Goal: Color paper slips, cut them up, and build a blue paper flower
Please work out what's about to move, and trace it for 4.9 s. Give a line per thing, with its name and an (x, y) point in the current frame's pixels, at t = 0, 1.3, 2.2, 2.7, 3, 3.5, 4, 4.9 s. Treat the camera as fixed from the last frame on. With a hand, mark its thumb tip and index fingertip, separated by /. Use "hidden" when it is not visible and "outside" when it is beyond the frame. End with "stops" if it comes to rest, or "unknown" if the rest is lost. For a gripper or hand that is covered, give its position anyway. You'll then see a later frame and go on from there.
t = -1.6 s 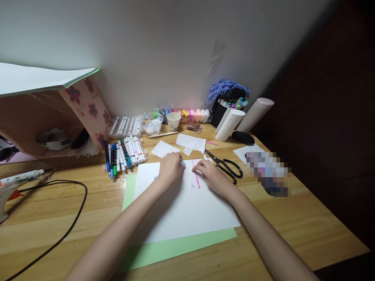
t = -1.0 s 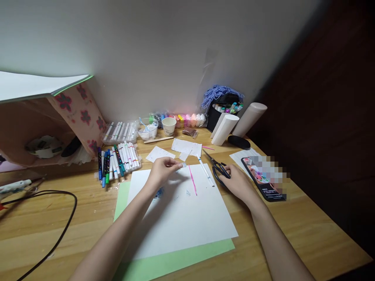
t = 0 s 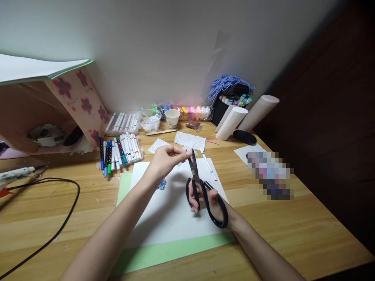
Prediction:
black scissors: (201, 190) (201, 186) (210, 184) (219, 175) (219, 174) (216, 175) (215, 174) (190, 192)
small blue-colored paper slip: (191, 153) (191, 155) (189, 153) (184, 165) (180, 162) (181, 164) (184, 158) (181, 148)
left hand: (198, 155)/(188, 156) (196, 153)/(189, 157) (195, 153)/(189, 157) (185, 165)/(188, 161) (176, 161)/(178, 157) (180, 161)/(179, 163) (181, 157)/(181, 158) (180, 146)/(176, 146)
right hand: (217, 192)/(189, 195) (208, 193)/(195, 195) (235, 169)/(210, 196) (250, 163)/(218, 187) (252, 162)/(218, 185) (248, 164)/(213, 186) (239, 163)/(208, 181) (199, 181)/(175, 194)

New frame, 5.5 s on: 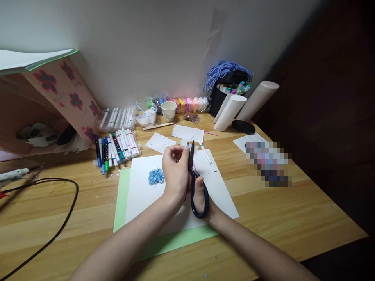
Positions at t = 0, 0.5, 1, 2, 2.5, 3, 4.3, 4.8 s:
black scissors: (191, 181) (192, 178) (194, 175) (203, 168) (214, 160) (215, 157) (224, 160) (224, 160)
pink craft stick tool: (195, 168) (195, 168) (195, 168) (195, 168) (195, 168) (195, 168) (194, 165) (160, 189)
small blue-colored paper slip: (189, 146) (188, 146) (178, 141) (184, 144) (196, 168) (189, 159) (156, 189) (157, 187)
left hand: (187, 147)/(183, 150) (187, 146)/(183, 150) (177, 141)/(174, 142) (186, 145)/(185, 152) (196, 169)/(192, 173) (188, 159)/(186, 166) (154, 189)/(156, 189) (154, 188)/(158, 188)

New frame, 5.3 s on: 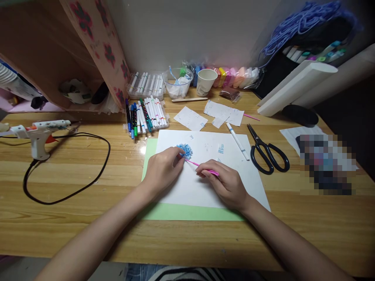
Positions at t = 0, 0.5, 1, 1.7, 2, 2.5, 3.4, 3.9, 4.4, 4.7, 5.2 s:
pink craft stick tool: (203, 168) (203, 166) (201, 164) (196, 156) (196, 158) (193, 161) (253, 137) (253, 139) (214, 153) (222, 152) (204, 169)
tiny blue-tinted paper piece: (221, 151) (221, 151) (221, 151) (221, 151) (221, 151) (221, 151) (223, 149) (224, 150) (196, 168) (175, 156) (175, 154)
left hand: (182, 159)/(184, 155) (177, 152)/(177, 152) (167, 146)/(169, 150) (167, 147)/(169, 151) (167, 147)/(169, 151) (167, 147)/(169, 151) (167, 147)/(169, 149) (170, 148)/(172, 151) (193, 169)/(193, 170) (174, 154)/(174, 157) (172, 152)/(172, 156)
right hand: (204, 172)/(197, 174) (204, 169)/(197, 171) (202, 168)/(195, 168) (196, 156)/(192, 160) (194, 158)/(190, 161) (190, 161)/(187, 162) (228, 153)/(228, 153) (224, 152)/(235, 152) (198, 168)/(210, 165) (210, 165)/(218, 171) (205, 168)/(205, 173)

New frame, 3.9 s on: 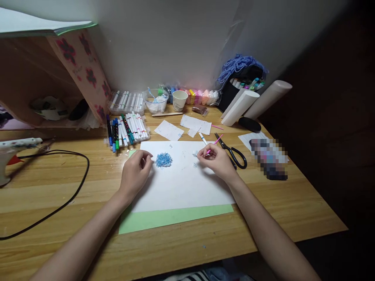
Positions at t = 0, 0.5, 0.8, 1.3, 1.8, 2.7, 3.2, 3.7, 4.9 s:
pink craft stick tool: (214, 145) (187, 158) (193, 157) (182, 173) (179, 167) (178, 170) (177, 170) (176, 170) (172, 171)
tiny blue-tinted paper piece: (196, 155) (173, 173) (156, 165) (156, 164) (159, 168) (163, 168) (163, 167) hidden hidden
left hand: (151, 159)/(154, 161) (172, 174)/(172, 176) (155, 163)/(155, 166) (153, 162)/(154, 165) (156, 166)/(157, 169) (161, 167)/(162, 169) (160, 167)/(162, 167) (157, 163)/(158, 165) (152, 161)/(154, 161)
right hand: (197, 157)/(205, 157) (176, 173)/(186, 170) (185, 169)/(192, 174) (181, 172)/(183, 177) (181, 165)/(182, 172) (182, 167)/(181, 176) (183, 166)/(181, 176) (180, 169)/(178, 176) (170, 172)/(166, 173)

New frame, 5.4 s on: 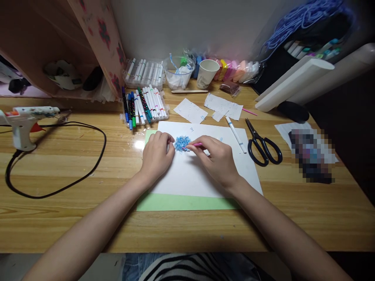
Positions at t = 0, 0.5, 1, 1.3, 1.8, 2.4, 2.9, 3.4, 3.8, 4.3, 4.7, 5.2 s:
pink craft stick tool: (195, 145) (195, 146) (255, 133) (262, 135) (262, 135) (259, 135) (263, 131) (229, 139) (203, 145) (212, 154) (206, 153) (206, 151)
tiny blue-tinted paper piece: (221, 139) (221, 139) (221, 139) (221, 139) (222, 136) (221, 137) (225, 137) (209, 149) (188, 154) (186, 153) stops
left hand: (170, 143)/(173, 143) (170, 143)/(173, 143) (188, 149)/(189, 149) (220, 151)/(213, 152) (219, 136)/(218, 137) (218, 134)/(217, 136) (222, 134)/(222, 136) (208, 148)/(205, 147) (188, 155)/(183, 152) (181, 153)/(184, 152) (178, 156)/(184, 155) (180, 153)/(184, 153)
right hand: (188, 146)/(190, 150) (189, 147)/(189, 151) (260, 128)/(251, 131) (267, 129)/(258, 134) (265, 132)/(256, 135) (262, 132)/(253, 136) (266, 131)/(254, 132) (215, 148)/(222, 147) (194, 156)/(196, 154) (214, 153)/(203, 156) (208, 153)/(199, 155) (208, 151)/(198, 154)

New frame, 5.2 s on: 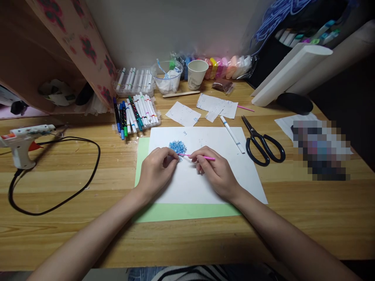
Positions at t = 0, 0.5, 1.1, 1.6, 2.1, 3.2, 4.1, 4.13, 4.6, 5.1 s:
pink craft stick tool: (197, 157) (197, 161) (196, 160) (195, 159) (194, 158) (191, 158) (187, 164) (187, 164) stops
left hand: (173, 160)/(177, 160) (174, 158)/(177, 157) (171, 154)/(171, 151) (166, 150)/(167, 148) (166, 152)/(167, 148) (164, 152)/(167, 151) stops
right hand: (199, 157)/(190, 160) (198, 160)/(190, 165) (197, 161)/(188, 164) (196, 160)/(188, 162) (193, 160)/(186, 159) (189, 159)/(184, 161) (182, 165)/(179, 165) (183, 165)/(179, 165) stops

